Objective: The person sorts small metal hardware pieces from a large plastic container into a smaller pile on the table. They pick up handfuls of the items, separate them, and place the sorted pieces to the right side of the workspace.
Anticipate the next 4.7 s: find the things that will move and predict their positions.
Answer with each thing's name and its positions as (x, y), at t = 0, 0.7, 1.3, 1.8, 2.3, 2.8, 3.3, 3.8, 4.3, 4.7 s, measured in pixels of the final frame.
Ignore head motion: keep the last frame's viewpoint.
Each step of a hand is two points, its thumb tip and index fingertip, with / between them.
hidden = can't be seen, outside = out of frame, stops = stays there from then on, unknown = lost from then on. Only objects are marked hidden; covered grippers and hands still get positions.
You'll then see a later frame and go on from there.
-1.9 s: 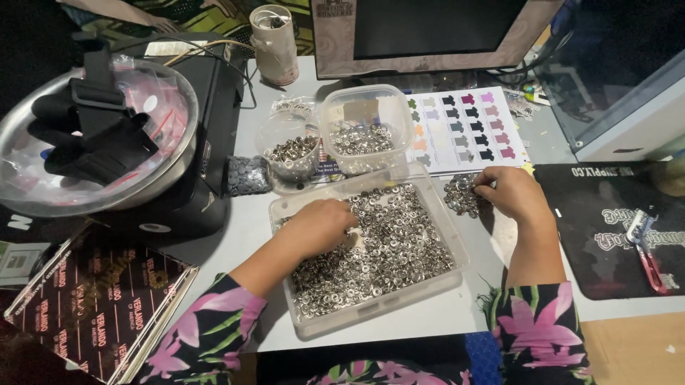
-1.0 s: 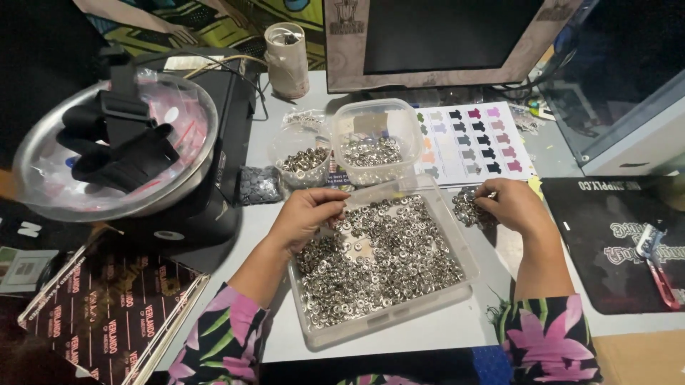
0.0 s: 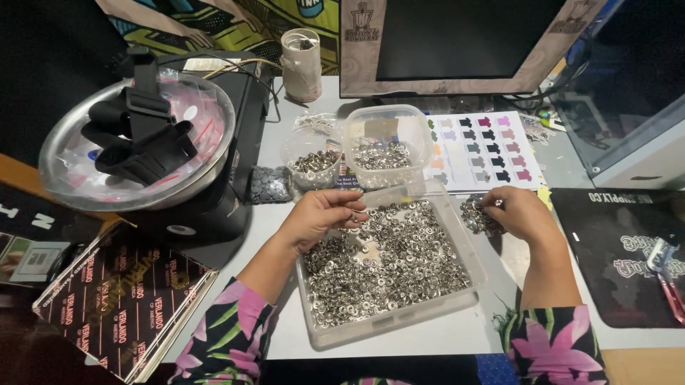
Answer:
small silver metal eyelet: (354, 217) (380, 206) (382, 210) (383, 212) (380, 211) (379, 209) (382, 207) (379, 208) (385, 202) (386, 200)
left hand: (353, 214)/(361, 195) (374, 204)/(357, 161) (375, 215)/(375, 178) (373, 214)/(357, 159) (376, 219)/(358, 154) (370, 211)/(334, 152) (374, 209)/(344, 151) (371, 204)/(345, 154) (378, 206)/(370, 161) (387, 205)/(390, 187)
right hand: (492, 212)/(483, 204) (385, 211)/(380, 206) (390, 211)/(383, 205) (383, 214)/(379, 207) (385, 211)/(382, 208) (383, 210)/(382, 204) (389, 207)/(384, 205) (384, 212)/(387, 211) (388, 206)/(389, 207) (392, 203)/(388, 211)

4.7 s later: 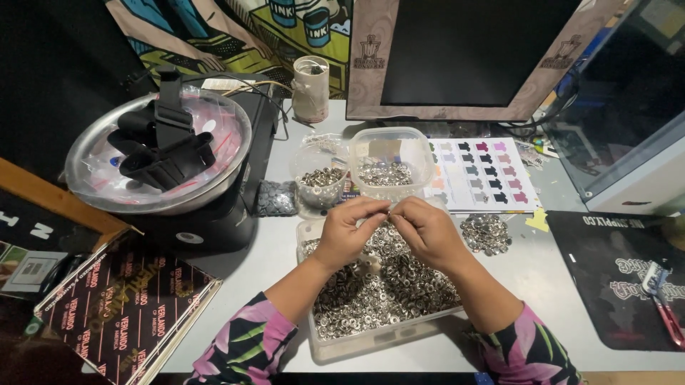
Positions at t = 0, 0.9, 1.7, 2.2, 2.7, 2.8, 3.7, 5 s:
left hand: (388, 217)/(392, 201) (385, 220)/(387, 204) (386, 221)/(390, 206) (381, 216)/(387, 198) (377, 221)/(384, 200) (380, 222)/(386, 201) (382, 216)/(386, 201) (361, 273)/(362, 280)
right hand: (393, 216)/(389, 224) (397, 217)/(385, 223) (387, 218)/(386, 219) (388, 219)/(389, 212) (390, 221)/(384, 215) (389, 221)/(383, 214) (392, 216)/(385, 212) (400, 261)/(389, 261)

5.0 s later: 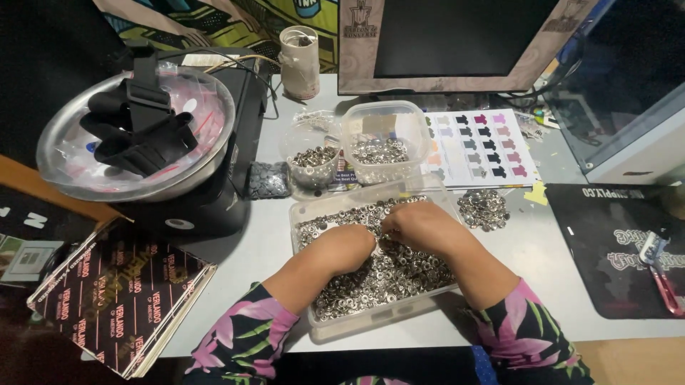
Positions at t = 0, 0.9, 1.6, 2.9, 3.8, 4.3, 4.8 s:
left hand: (358, 251)/(359, 258) (365, 240)/(373, 242) (367, 231)/(378, 223) (392, 248)/(392, 251) (397, 225)/(413, 207) (390, 225)/(404, 215) (391, 217)/(399, 213)
right hand: (396, 238)/(386, 238) (392, 261)/(391, 255) (415, 225)/(406, 220) (409, 224)/(401, 222) (400, 232)/(396, 226) (398, 226)/(395, 218) (404, 222)/(400, 215)

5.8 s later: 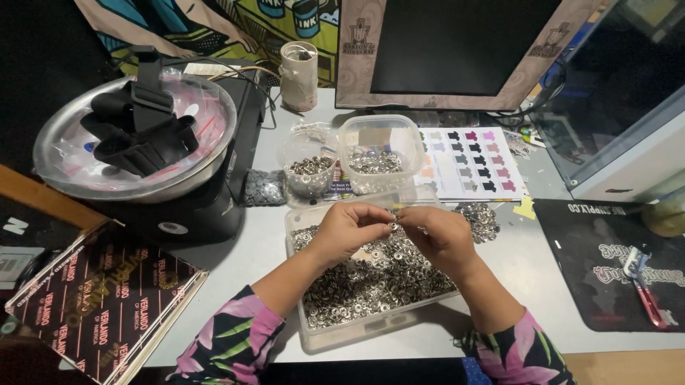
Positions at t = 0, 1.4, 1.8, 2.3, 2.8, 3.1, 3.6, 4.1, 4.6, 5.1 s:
left hand: (391, 229)/(394, 216) (376, 230)/(381, 228) (335, 238)/(341, 236) (333, 245)/(336, 246) (341, 239)/(347, 239) (345, 245)/(351, 245) (356, 254)/(361, 254) (355, 259)/(359, 257) stops
right hand: (401, 220)/(397, 223) (406, 225)/(406, 234) (424, 211)/(417, 205) (418, 216)/(413, 212) (416, 213)/(408, 206) (417, 215)/(407, 211) (398, 264)/(388, 265) (401, 260)/(382, 266) (407, 254)/(393, 261) (403, 262)/(395, 270)

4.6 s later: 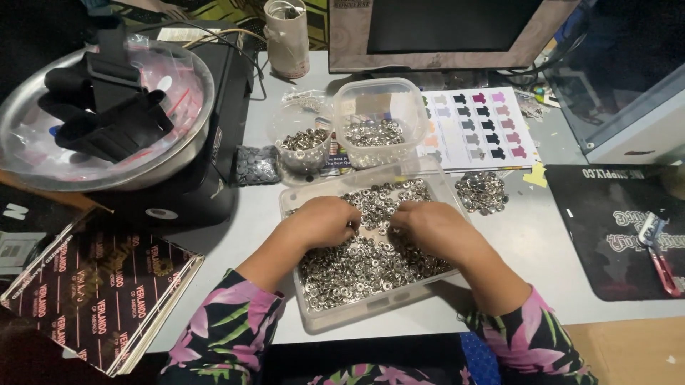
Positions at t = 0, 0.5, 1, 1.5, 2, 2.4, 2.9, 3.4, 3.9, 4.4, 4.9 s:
left hand: (350, 233)/(355, 232) (350, 234)/(357, 233) (351, 244)/(357, 244) (358, 265)/(363, 265) (360, 229)/(372, 231) (363, 226)/(374, 227) (364, 223)/(378, 215) (366, 226)/(386, 195) (367, 228)/(386, 179) (366, 228)/(377, 197) (341, 205)/(349, 194)
right hand: (409, 229)/(394, 236) (404, 237)/(397, 245) (402, 266)/(397, 267) (409, 232)/(403, 236) (411, 223)/(404, 219) (418, 229)/(408, 226) (412, 225)/(402, 222) (405, 226)/(391, 223) (383, 225)/(380, 223) (483, 183)/(487, 183) (487, 183)/(484, 178)

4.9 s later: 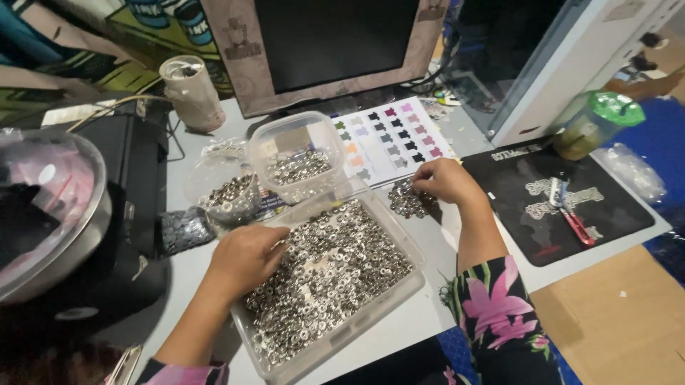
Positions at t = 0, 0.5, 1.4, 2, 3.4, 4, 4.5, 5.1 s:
left hand: (284, 246)/(290, 233) (285, 251)/(288, 239) (286, 251)/(288, 236) (282, 248)/(284, 233) (273, 262)/(282, 263) (274, 253)/(283, 247) (265, 251)/(279, 252) (265, 253)/(275, 255)
right hand: (415, 188)/(413, 184) (352, 247)/(347, 253) (347, 250)/(349, 251) (415, 185)/(402, 179) (367, 259)/(352, 257) (307, 287)/(284, 286) (320, 250)/(316, 259) (315, 228)/(304, 235)

